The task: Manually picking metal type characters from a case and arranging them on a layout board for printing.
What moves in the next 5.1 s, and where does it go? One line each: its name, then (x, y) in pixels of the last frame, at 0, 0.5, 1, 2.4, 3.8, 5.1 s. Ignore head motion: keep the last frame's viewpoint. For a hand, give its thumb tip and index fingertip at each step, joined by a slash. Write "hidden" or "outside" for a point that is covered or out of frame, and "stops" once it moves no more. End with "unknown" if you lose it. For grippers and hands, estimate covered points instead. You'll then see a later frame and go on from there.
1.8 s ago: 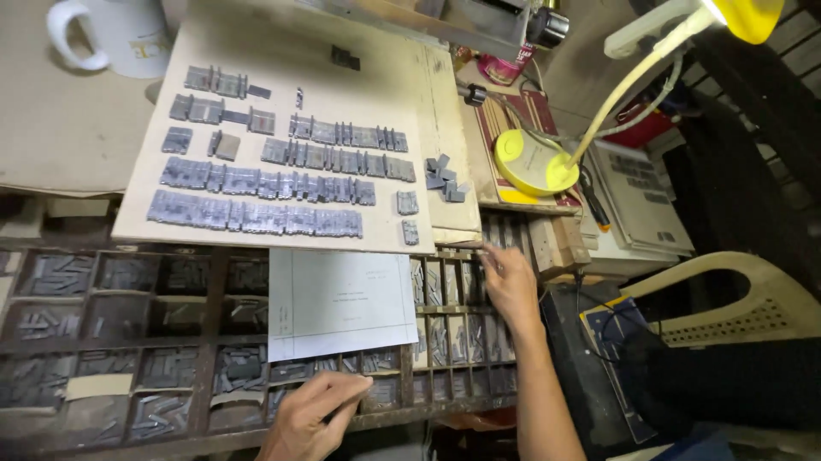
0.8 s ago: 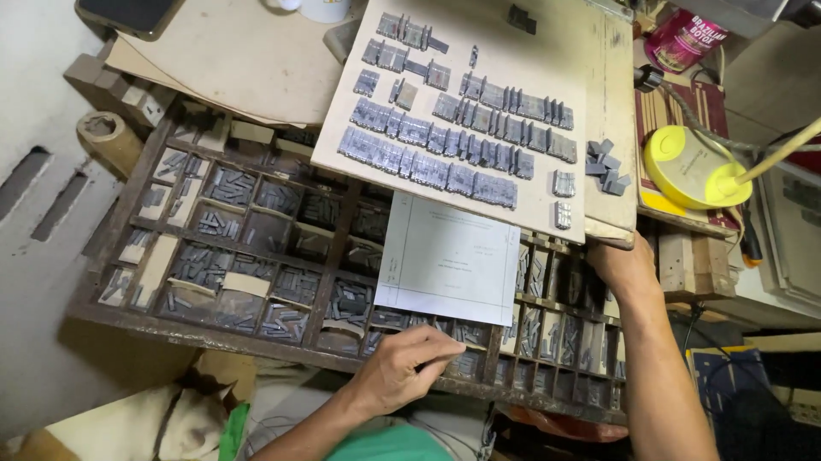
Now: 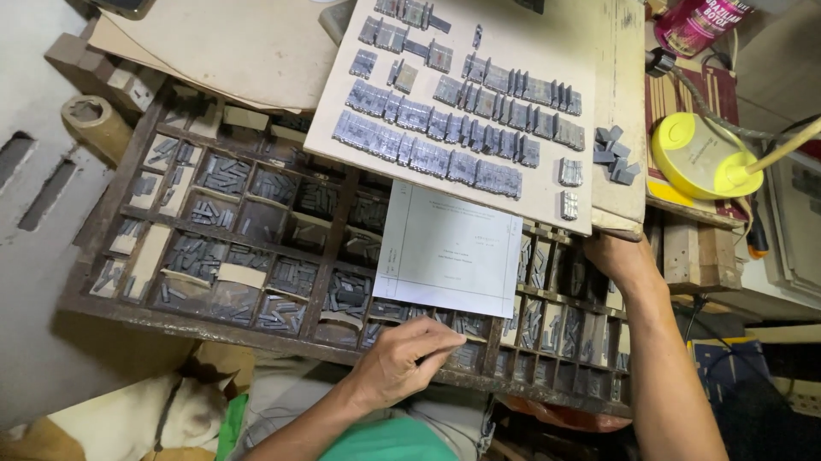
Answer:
small metal type piece: hidden hidden hidden (470, 345) (493, 358) (456, 349)
left hand: (449, 356)/(462, 338) (447, 356)/(463, 341) (448, 354)/(465, 339) (453, 362)/(463, 341) (440, 354)/(460, 340) (445, 355)/(451, 325)
right hand: (587, 223)/(593, 205) (590, 221)/(596, 203) (594, 225)/(601, 207) (471, 359)/(473, 326) (502, 361)/(501, 347) (459, 358)/(454, 343)

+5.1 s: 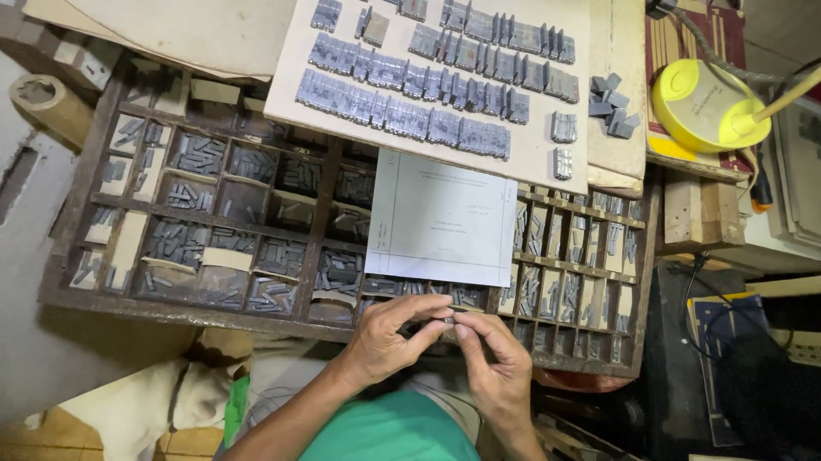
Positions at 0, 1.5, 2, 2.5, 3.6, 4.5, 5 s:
small metal type piece: (455, 320) (512, 300) (513, 301) (519, 292) hidden hidden hidden
left hand: (445, 327)/(449, 297) (455, 331)/(465, 312) (454, 330)/(465, 314) (441, 328)/(460, 316) (452, 325)/(455, 299) (440, 323)/(458, 302) (449, 320)/(451, 287)
right hand: (459, 330)/(453, 315) (516, 309)/(517, 297) (514, 309)/(515, 298) (520, 301)/(516, 290) (462, 318)/(459, 306) (601, 197)/(603, 181) (604, 194)/(611, 178)

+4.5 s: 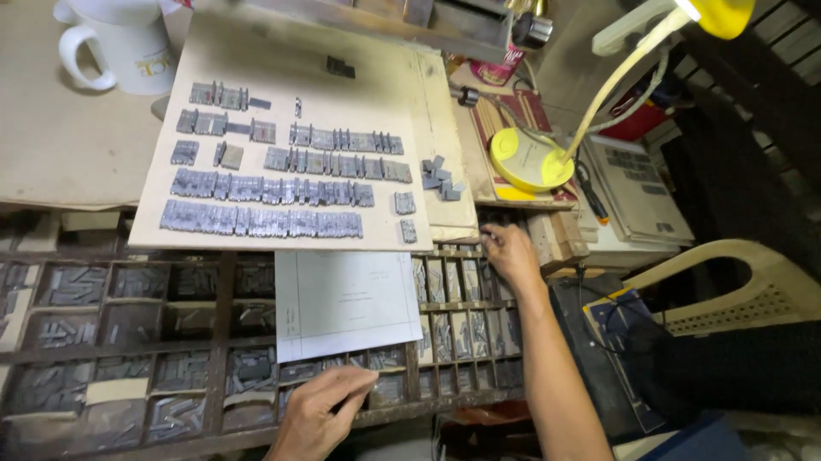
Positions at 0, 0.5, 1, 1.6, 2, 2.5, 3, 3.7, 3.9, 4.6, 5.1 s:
short row of metal type: (373, 380) (362, 381) (360, 386) (370, 391) (379, 396) (380, 396) (379, 391) (371, 397) (377, 397) (371, 396) (368, 397)
small metal type piece: hidden hidden (466, 310) (422, 383) hidden hidden hidden hidden hidden hidden hidden
small metal type piece: hidden hidden hidden hidden hidden hidden (503, 361) (405, 386) (387, 391) hidden hidden
left hand: (365, 396)/(377, 370) (366, 390)/(362, 358) (365, 394)/(364, 373) (372, 404)/(370, 387) (372, 408)/(377, 383) (364, 408)/(380, 388) (374, 408)/(378, 385) (377, 405)/(371, 381) (377, 406)/(374, 381) (373, 400)/(369, 377) (369, 403)/(363, 377)
right hand: (484, 242)/(483, 229) (483, 240)/(486, 226) (471, 293)/(475, 280) (432, 386)/(425, 380) (390, 394)/(377, 397) (521, 358)/(507, 340) (510, 359)/(509, 358) (414, 389)/(410, 387) (398, 395)/(390, 392) (386, 404)/(376, 395) (384, 406)/(372, 395)

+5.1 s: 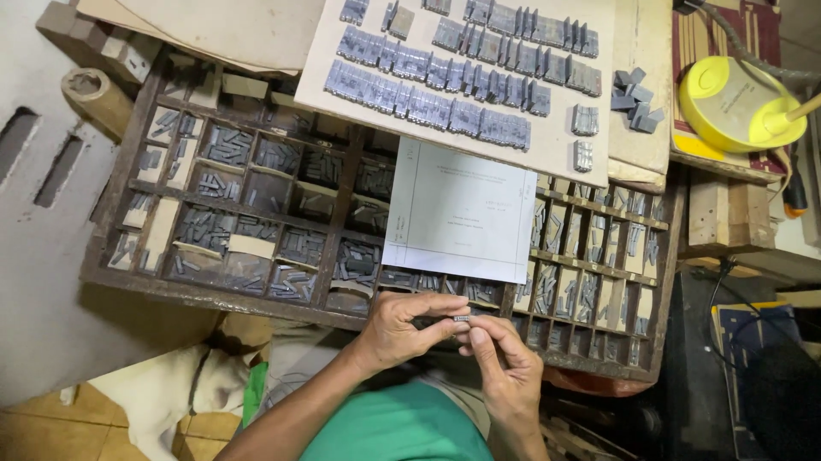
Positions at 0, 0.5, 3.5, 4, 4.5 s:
short row of metal type: (462, 319) (461, 321) hidden outside outside
right hand: (476, 333)/(466, 319) (474, 336)/(466, 323) outside/(518, 3) outside outside/(614, 18)

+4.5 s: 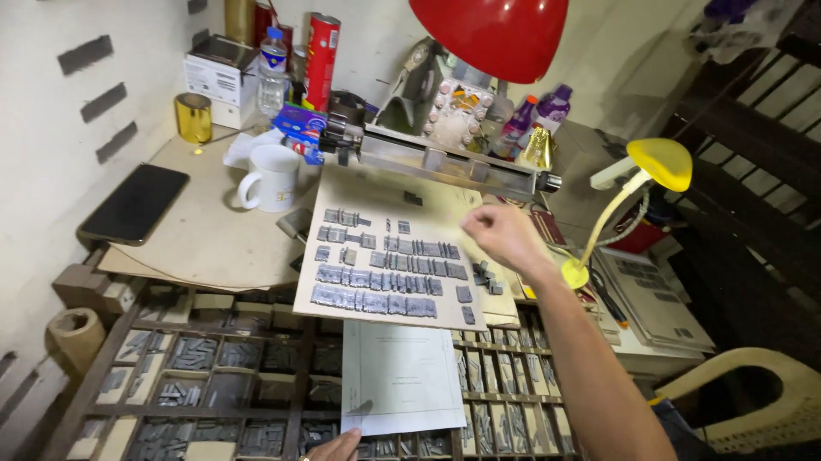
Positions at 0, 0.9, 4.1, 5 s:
left hand: outside/(360, 430) outside/(360, 440) outside (373, 460)/(377, 451)
right hand: (459, 223)/(460, 240) (488, 269)/(487, 261) (446, 420)/(442, 411) outside

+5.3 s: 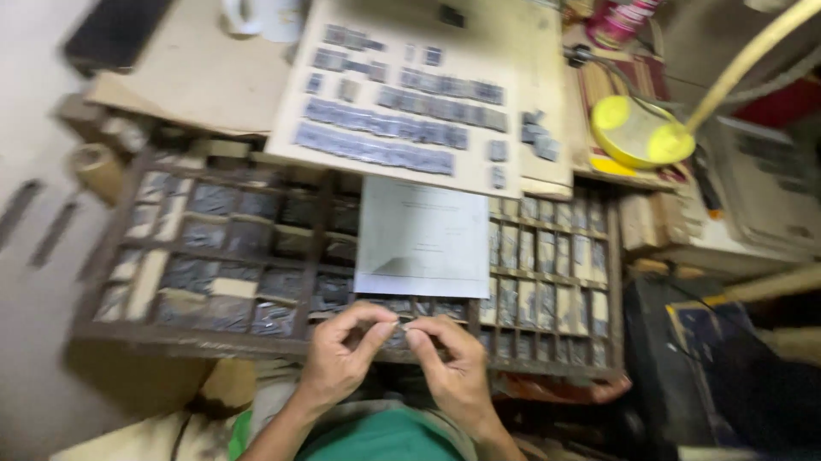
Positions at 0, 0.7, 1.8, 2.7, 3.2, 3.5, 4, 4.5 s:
thin metal type piece: (399, 323) (397, 303) (399, 301) (469, 310) (478, 319) (465, 316) (447, 313) (459, 332)
small metal type piece: hidden hidden hidden (492, 312) (485, 323) (489, 327) (495, 333) (481, 341)
left hand: (389, 324)/(394, 320) (392, 309)/(396, 296) (392, 313)/(396, 298) (465, 326)/(469, 303) (465, 329)/(476, 317) (471, 329)/(477, 319) (430, 327)/(444, 309) (457, 346)/(457, 319)
right hand: (413, 333)/(405, 330) (619, 282)/(616, 269) (608, 274)/(616, 275) (501, 323)/(495, 307) (491, 325)/(480, 319) (483, 332)/(469, 325) (500, 343)/(494, 323) (492, 348)/(486, 338)

